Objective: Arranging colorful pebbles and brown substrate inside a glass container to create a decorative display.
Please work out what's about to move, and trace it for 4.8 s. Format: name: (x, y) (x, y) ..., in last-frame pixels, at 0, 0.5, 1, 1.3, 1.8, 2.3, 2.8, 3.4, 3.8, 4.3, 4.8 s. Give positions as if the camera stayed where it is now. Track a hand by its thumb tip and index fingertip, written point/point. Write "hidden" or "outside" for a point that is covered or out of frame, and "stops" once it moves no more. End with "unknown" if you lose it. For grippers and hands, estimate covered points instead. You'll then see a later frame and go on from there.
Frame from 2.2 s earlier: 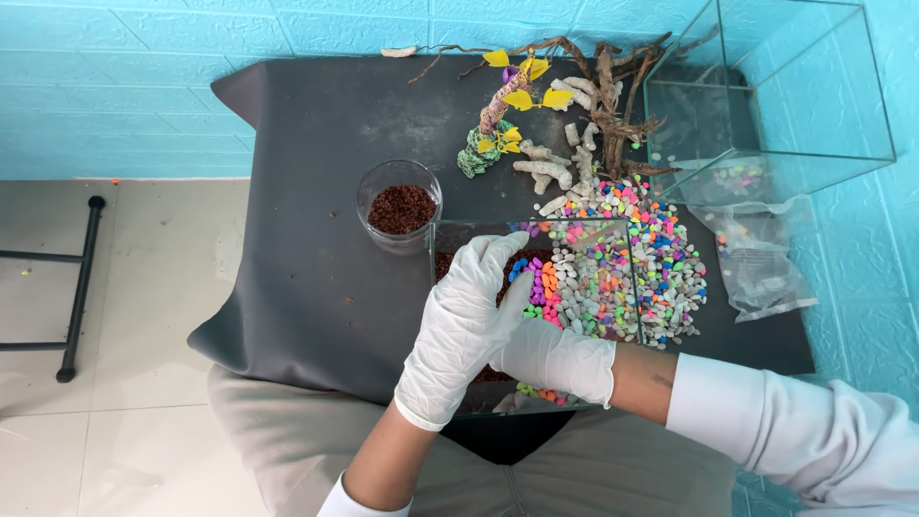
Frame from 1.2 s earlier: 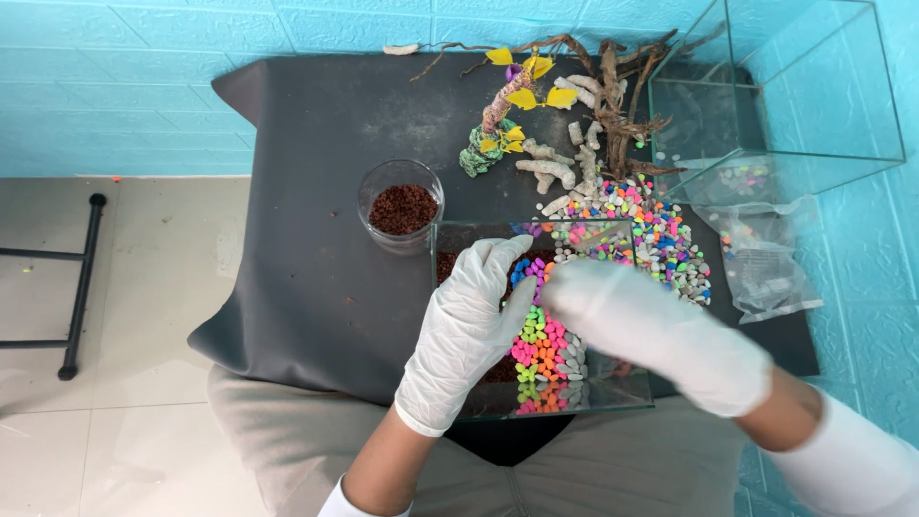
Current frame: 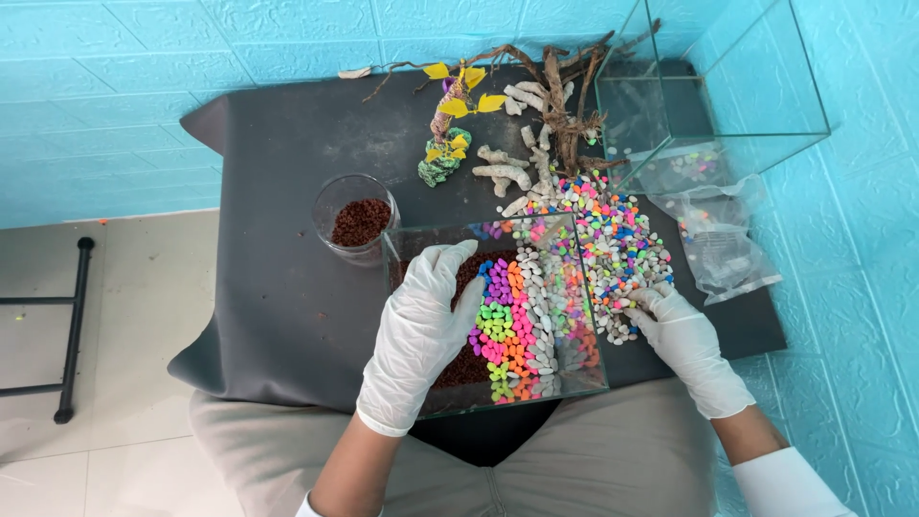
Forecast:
right hand: (629, 316)/(630, 303) (548, 302)/(530, 294) (486, 349)/(493, 351) (483, 360)/(502, 357) (467, 362)/(486, 349) (471, 366)/(486, 354) (614, 246)/(607, 240) (648, 259)/(647, 247) (636, 260)/(634, 247) (567, 275)/(546, 273) (474, 357)/(483, 346)

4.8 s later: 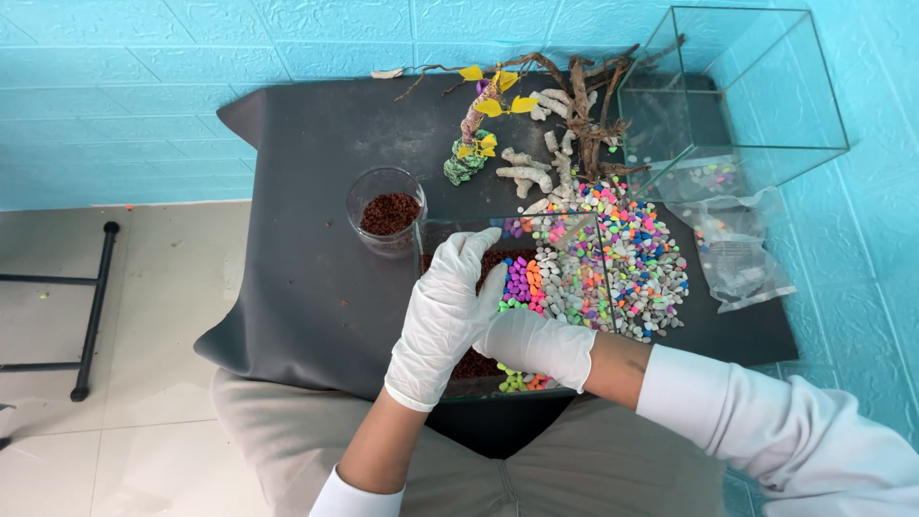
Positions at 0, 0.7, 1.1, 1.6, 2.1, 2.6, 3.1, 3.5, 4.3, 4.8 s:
right hand: (488, 358)/(497, 348) (501, 351)/(512, 346) (498, 352)/(510, 349) (495, 356)/(506, 354) (505, 367)/(503, 364) (545, 274)/(533, 278) (621, 268)/(610, 256) (634, 264)/(627, 259) (631, 254)/(637, 247) (500, 350)/(513, 361)

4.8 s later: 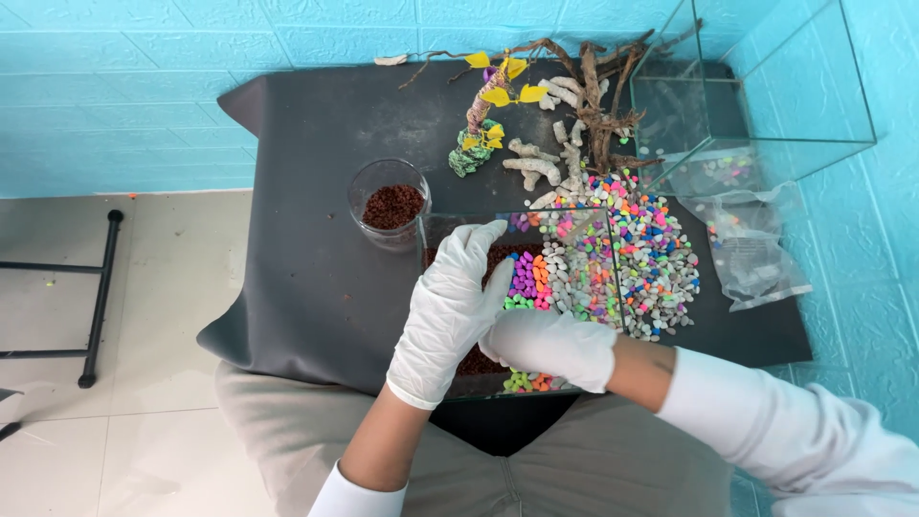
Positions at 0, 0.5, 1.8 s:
right hand: (500, 348)/(513, 359) (497, 372)/(507, 362) (534, 288)/(540, 291)

